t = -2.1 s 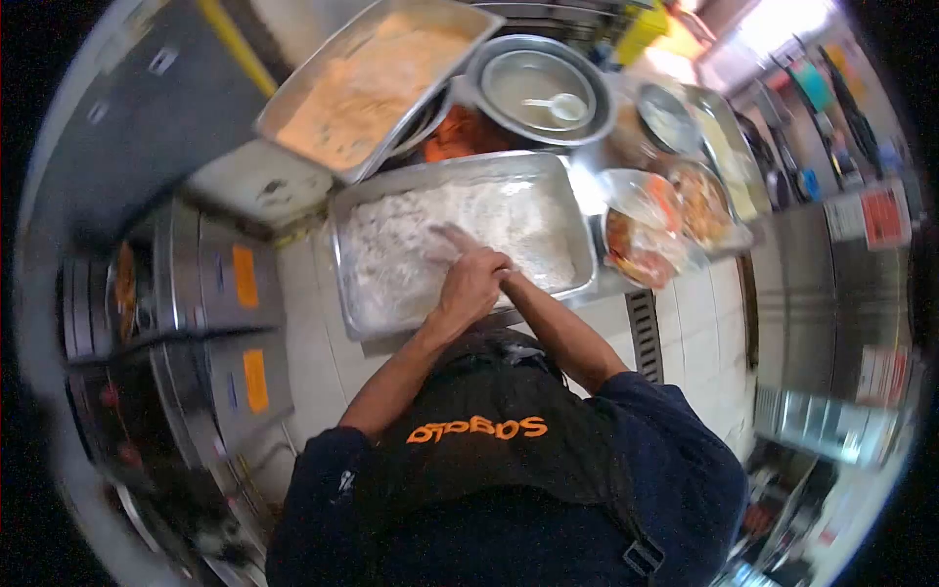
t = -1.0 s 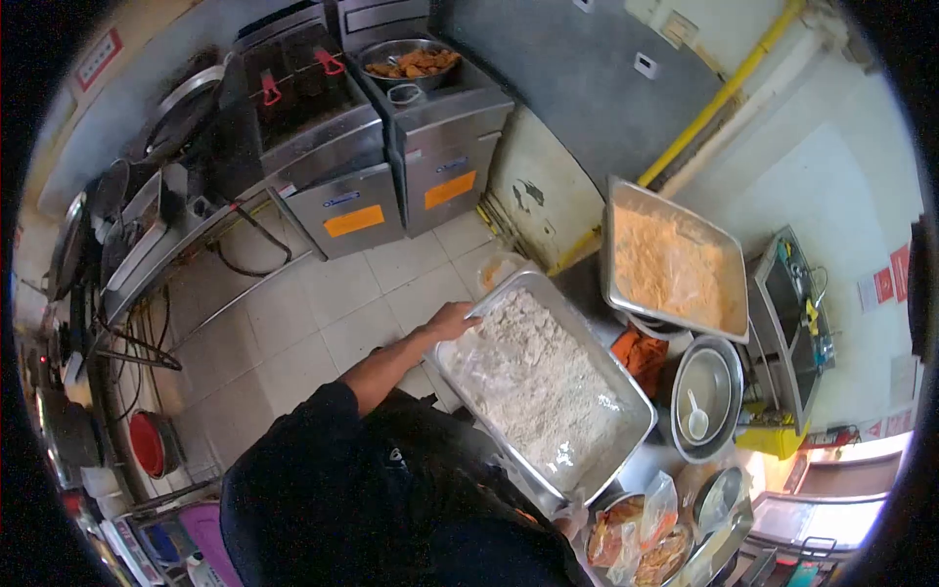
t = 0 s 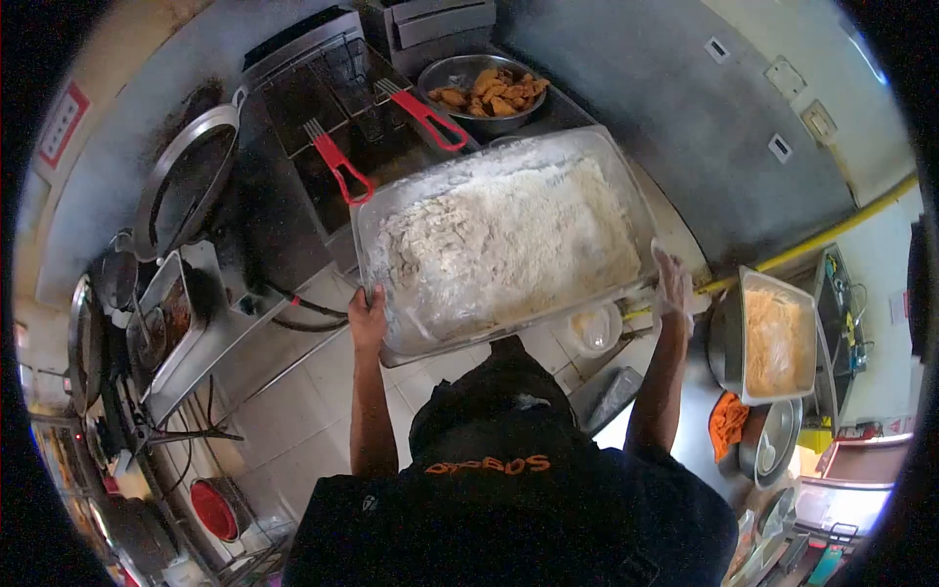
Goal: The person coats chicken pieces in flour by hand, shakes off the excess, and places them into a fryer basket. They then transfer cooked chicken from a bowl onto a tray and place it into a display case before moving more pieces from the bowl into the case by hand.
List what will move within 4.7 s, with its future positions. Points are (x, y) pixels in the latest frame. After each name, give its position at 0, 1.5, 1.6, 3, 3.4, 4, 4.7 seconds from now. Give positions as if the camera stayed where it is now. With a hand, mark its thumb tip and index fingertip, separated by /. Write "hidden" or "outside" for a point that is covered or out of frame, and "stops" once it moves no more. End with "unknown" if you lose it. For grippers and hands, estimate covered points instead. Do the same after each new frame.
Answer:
rectangular metal flour tray: (506, 242) (516, 158) (515, 158) (507, 156) stops
left hand: (383, 288)/(378, 301) (411, 210)/(414, 221) (415, 209)/(416, 221) (412, 208)/(414, 225) (415, 210)/(418, 226) (413, 209)/(417, 225) (412, 217)/(414, 230)
right hand: (664, 253)/(664, 262) (534, 141)/(527, 139) (515, 156)/(500, 149) (474, 210)/(450, 181) (476, 170)/(456, 169) (491, 196)/(474, 166) (493, 183)/(485, 180)

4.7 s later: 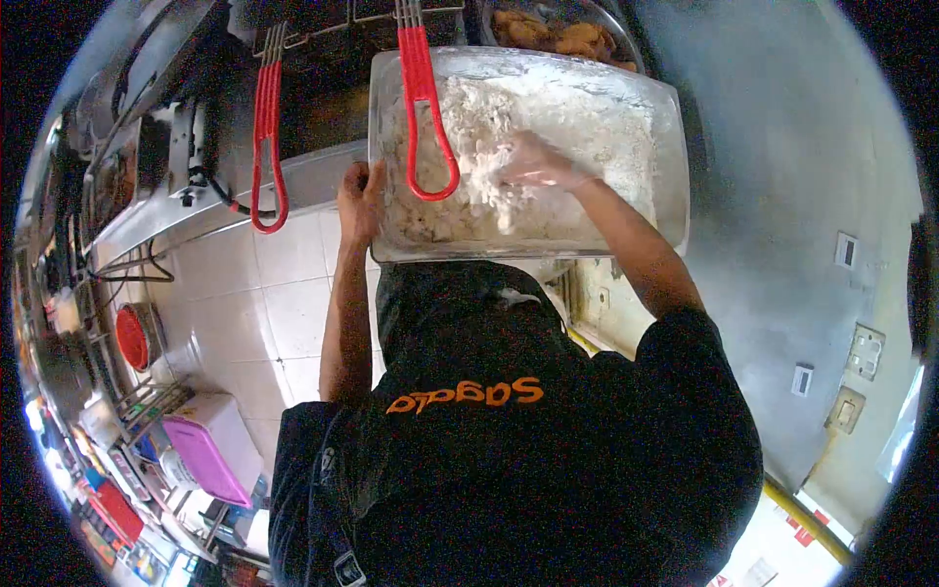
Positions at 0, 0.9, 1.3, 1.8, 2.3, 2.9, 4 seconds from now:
rectangular metal flour tray: (528, 156) (520, 151) (516, 144) (495, 131) (480, 132) (479, 136) (530, 155)
handful of floured chicken pieces: (491, 161) (529, 142) outside outside outside outside outside
right hand: (496, 177)/(490, 164) (545, 146)/(525, 124) outside outside outside outside (572, 133)/(581, 125)

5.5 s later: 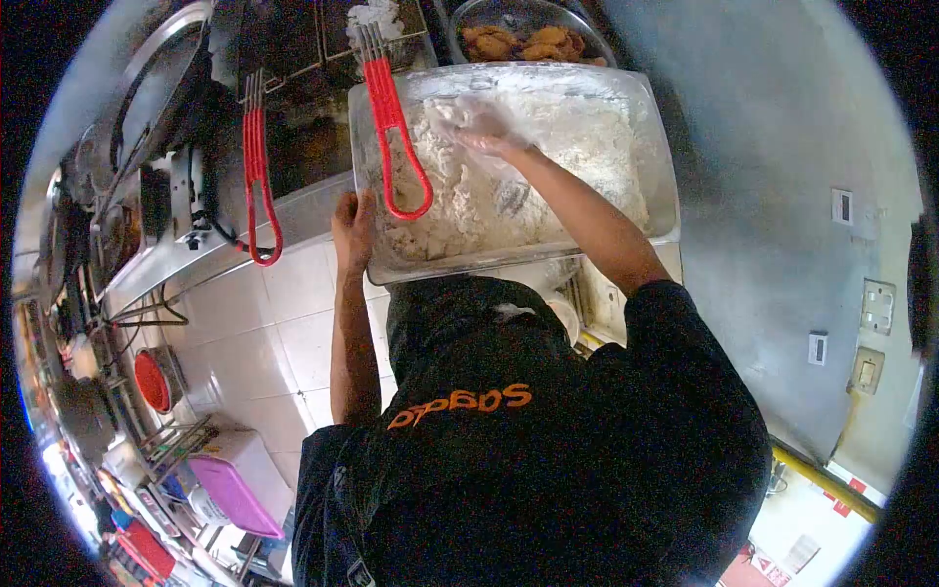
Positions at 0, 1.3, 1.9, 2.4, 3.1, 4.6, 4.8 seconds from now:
handful of floured chicken pieces: hidden hidden hidden (460, 174) (481, 167) outside outside
right hand: (450, 128)/(461, 99) (455, 171)/(441, 145) (453, 233)/(437, 174) (447, 168)/(438, 169) (469, 194)/(448, 157) outside outside

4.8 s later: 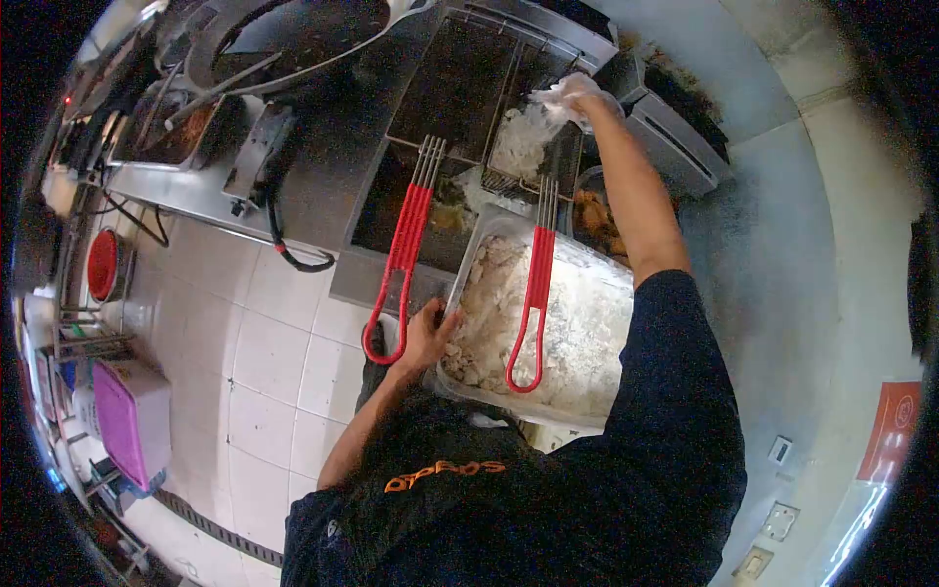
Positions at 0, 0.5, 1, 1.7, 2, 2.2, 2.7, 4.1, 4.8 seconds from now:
handful of floured chicken pieces: (546, 106) (527, 122) stops
left hand: (458, 313)/(446, 317) (459, 314)/(448, 319) (476, 355)/(461, 340) (514, 399)/(514, 390) (451, 335)/(443, 321) (452, 346)/(446, 334) (459, 358)/(453, 341) (468, 347)/(463, 332) (461, 335)/(459, 316)
right hand: (546, 96)/(564, 96) (567, 69)/(562, 67) (646, 300)/(623, 280) (555, 356)/(576, 325) (520, 384)/(524, 369) (509, 392)/(512, 388) (492, 376)/(494, 371) (492, 392)/(501, 386) (494, 380)/(508, 339)

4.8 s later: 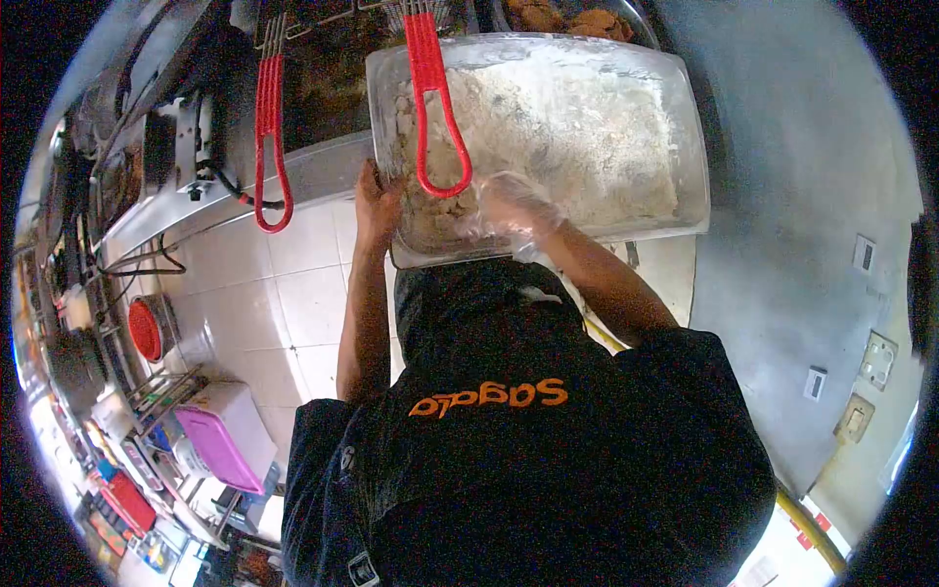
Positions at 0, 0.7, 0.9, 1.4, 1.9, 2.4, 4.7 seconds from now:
right hand: (468, 215)/(465, 163) (506, 163)/(500, 149) (517, 156)/(513, 131) (516, 213)/(511, 168) (522, 183)/(521, 155) (514, 170)/(503, 153) (505, 198)/(503, 200)

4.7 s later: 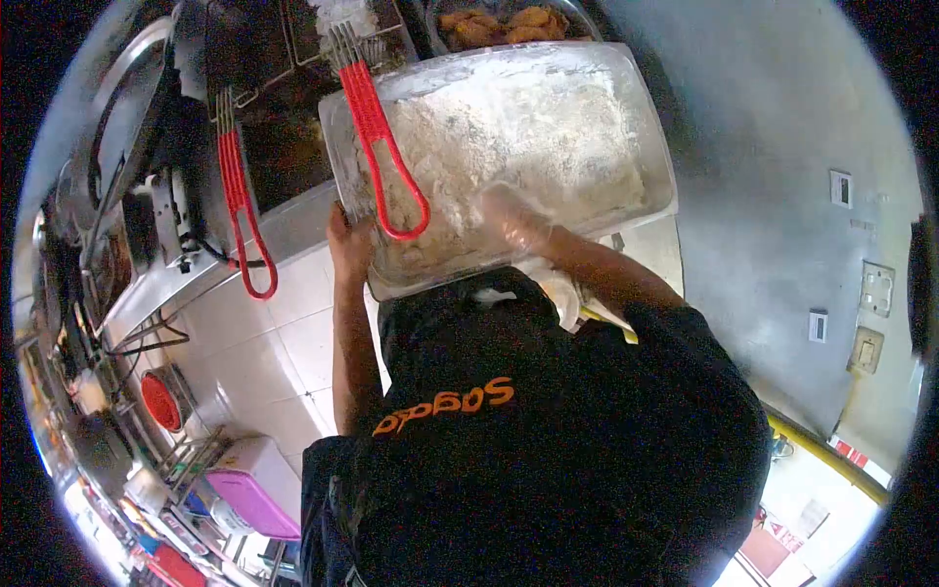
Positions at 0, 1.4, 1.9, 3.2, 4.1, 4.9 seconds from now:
rectangular metal flour tray: (499, 161) (487, 158) (495, 164) (497, 154) (465, 154) (486, 159)
handful of floured chicken pieces: hidden hidden (465, 186) (470, 182) outside (309, 21)
right hand: (476, 216)/(475, 218) (434, 227)/(433, 229) (451, 202)/(447, 193) (462, 185)/(448, 175) outside (388, 144)/(357, 144)

